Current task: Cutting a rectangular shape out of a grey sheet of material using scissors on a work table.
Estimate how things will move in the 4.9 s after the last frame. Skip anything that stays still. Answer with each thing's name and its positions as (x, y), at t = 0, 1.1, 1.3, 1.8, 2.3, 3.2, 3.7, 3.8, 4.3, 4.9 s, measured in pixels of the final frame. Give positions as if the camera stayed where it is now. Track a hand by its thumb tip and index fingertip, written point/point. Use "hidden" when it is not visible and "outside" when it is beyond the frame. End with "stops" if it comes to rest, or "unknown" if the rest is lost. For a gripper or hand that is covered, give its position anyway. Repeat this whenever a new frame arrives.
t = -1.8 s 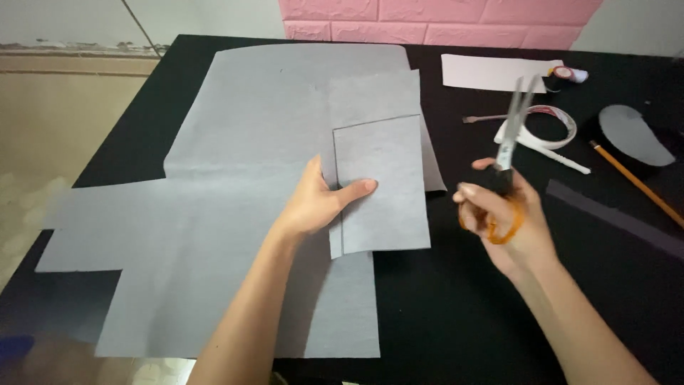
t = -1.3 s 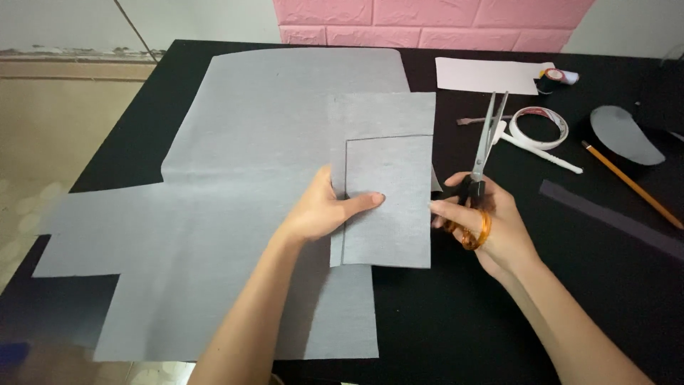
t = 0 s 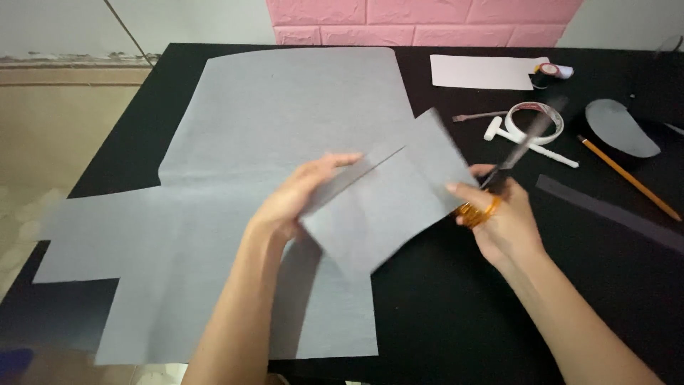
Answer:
orange-handled scissors: (502, 171) (471, 173) (444, 186) (440, 191) (442, 190) (481, 170) (499, 165) (501, 161) (485, 166) (481, 168)
small grey piece with drawn rectangle: (387, 192) (362, 105) (354, 97) (381, 115) (382, 115) (363, 115) (447, 197) (454, 196) (430, 193) (428, 196)
left hand: (337, 163)/(356, 159) (328, 146)/(318, 156) (316, 147)/(309, 155) (343, 159)/(331, 164) (344, 160)/(335, 165) (305, 136)/(300, 151) (397, 192)/(424, 177) (407, 203)/(426, 177) (443, 230)/(426, 151) (419, 216)/(428, 161)
right hand: (450, 190)/(473, 171) (450, 175)/(447, 178) (428, 201)/(425, 191) (423, 206)/(422, 204) (429, 203)/(424, 199) (463, 177)/(442, 173) (521, 163)/(466, 146) (520, 167)/(469, 147) (518, 168)/(443, 158) (460, 204)/(441, 183)

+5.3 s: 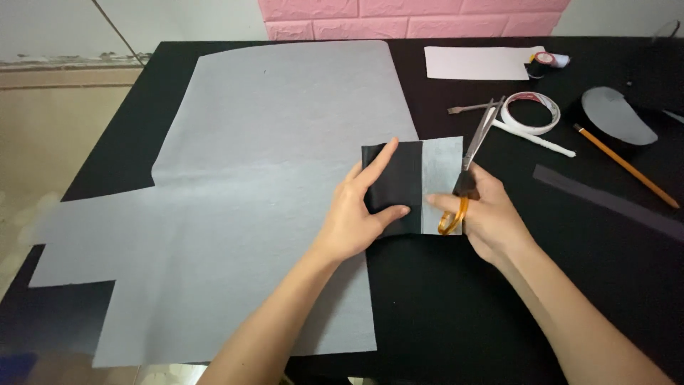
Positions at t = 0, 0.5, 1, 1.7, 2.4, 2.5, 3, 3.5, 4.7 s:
orange-handled scissors: (466, 171) (464, 172) (474, 167) (472, 177) (467, 180) (467, 180) (465, 180) (481, 166) (494, 151)
small grey piece with drawn rectangle: (414, 187) (415, 190) (418, 181) (421, 189) (411, 189) (409, 190) (409, 189) (374, 183) (380, 160)
left hand: (406, 210)/(396, 135) (409, 216)/(383, 120) (410, 218)/(403, 197) (411, 217)/(406, 202) (364, 163)/(375, 174) (363, 165)/(372, 175) (361, 165)/(365, 170) (307, 143)/(358, 138) (322, 131)/(326, 152)
right hand: (417, 198)/(432, 169) (416, 210)/(430, 170) (416, 209)/(450, 161) (425, 230)/(435, 174) (412, 231)/(432, 170) (414, 234)/(432, 173) (412, 233)/(426, 182) (424, 198)/(441, 169) (446, 180)/(462, 144)

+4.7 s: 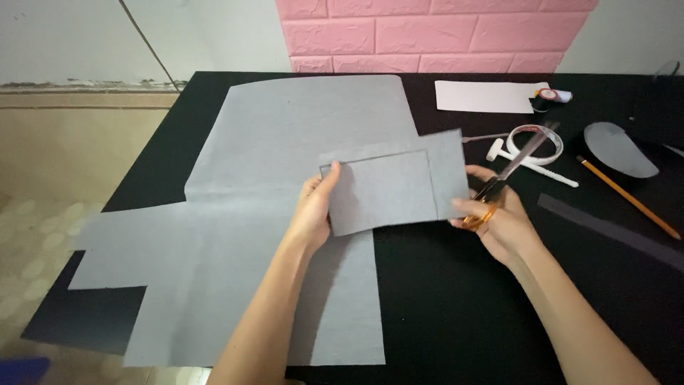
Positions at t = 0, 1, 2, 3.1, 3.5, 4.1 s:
orange-handled scissors: (500, 179) (469, 192) (466, 194) (474, 194) (477, 195) (520, 186)
small grey piece with drawn rectangle: (393, 184) (390, 200) (399, 196) (396, 195) (398, 193) (421, 203)
left hand: (341, 157)/(343, 175) (401, 207)/(361, 145) (403, 218)/(390, 181) (405, 218)/(394, 192) (406, 212)/(397, 192) (321, 159)/(371, 164)
right hand: (454, 205)/(471, 172) (423, 222)/(433, 200) (425, 230)/(434, 202) (427, 229)/(435, 201) (428, 228)/(434, 200) (462, 204)/(477, 188)

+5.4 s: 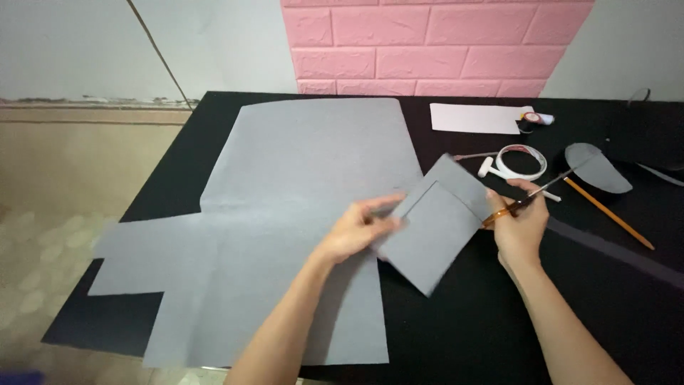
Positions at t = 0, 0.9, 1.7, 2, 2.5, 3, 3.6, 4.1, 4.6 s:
orange-handled scissors: (528, 198) (594, 205) (582, 175) (516, 180) (462, 202) (449, 205) (447, 208) (390, 214) (341, 289)
small grey piece with drawn rectangle: (434, 222) (494, 184) stops
large grey sheet: (284, 225) (284, 225) (284, 225) (284, 225) (284, 225) (291, 225) (291, 217) (265, 221) (260, 226)
left hand: (402, 229)/(404, 203) (361, 215)/(371, 196) (330, 200)/(344, 194) (354, 224)/(358, 211) outside/(370, 314) (365, 383)/(369, 315) (315, 330)/(339, 289) (171, 355)/(183, 342) (191, 347)/(202, 355)
right hand: (485, 192)/(505, 182) (560, 192)/(583, 191) (552, 179)/(583, 170) (491, 197)/(512, 175) (452, 227)/(462, 195) (445, 231)/(449, 198) (438, 240)/(446, 206) (387, 233)/(382, 232) (340, 297)/(360, 313)

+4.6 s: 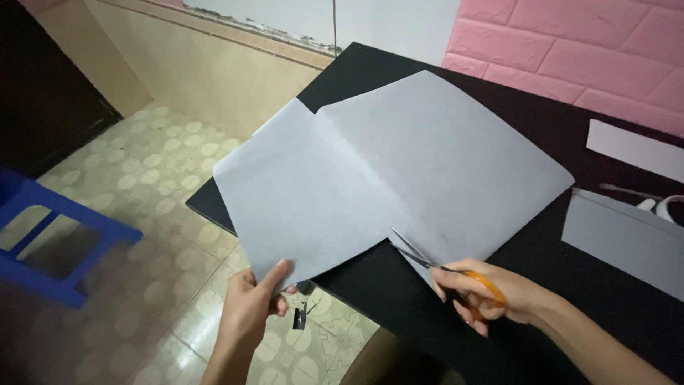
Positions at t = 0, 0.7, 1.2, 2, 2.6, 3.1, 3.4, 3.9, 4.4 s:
orange-handled scissors: (436, 268) (405, 238) (401, 232) (382, 220) (369, 211) (360, 203) (358, 211) (352, 201) (348, 198)
left hand: (289, 260)/(292, 271) (281, 264)/(293, 273) (280, 263)/(290, 274) (276, 266)/(288, 278) (275, 267)/(286, 281) (272, 270)/(288, 281) (269, 270)/(282, 283) (269, 271)/(282, 291) (269, 272)/(277, 291)
right hand: (434, 275)/(446, 298) (401, 241)/(410, 268) (399, 237)/(410, 262) (373, 227)/(388, 249) (354, 216)/(376, 240) (346, 206)/(369, 224) (338, 217)/(371, 229) (337, 199)/(349, 216) (332, 200)/(367, 217)

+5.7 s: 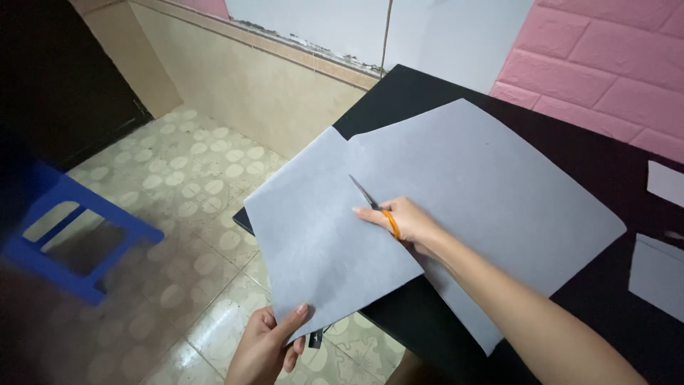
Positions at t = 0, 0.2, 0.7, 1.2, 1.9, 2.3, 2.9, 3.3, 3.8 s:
orange-handled scissors: (376, 206) (373, 203) (363, 193) (354, 184) (407, 212) (485, 234) (617, 246) (651, 268) (553, 266)
large grey sheet: (406, 214) (406, 215) (405, 215) (403, 215) (399, 211) (403, 210) (450, 215) (449, 218) (421, 195)
left hand: (310, 302)/(313, 318) (307, 304)/(306, 324) (304, 311)/(284, 334) (298, 312)/(287, 350) (271, 303)/(266, 339) (337, 259)/(333, 227) (509, 368)/(485, 299) (469, 315)/(509, 278) (258, 234)/(249, 226)
right hand: (351, 211)/(392, 223) (350, 204)/(389, 216) (342, 192)/(373, 210) (334, 183)/(360, 202) (386, 221)/(408, 238) (461, 258)/(486, 215) (578, 255)/(600, 240) (607, 267)/(611, 259) (534, 269)/(517, 270)

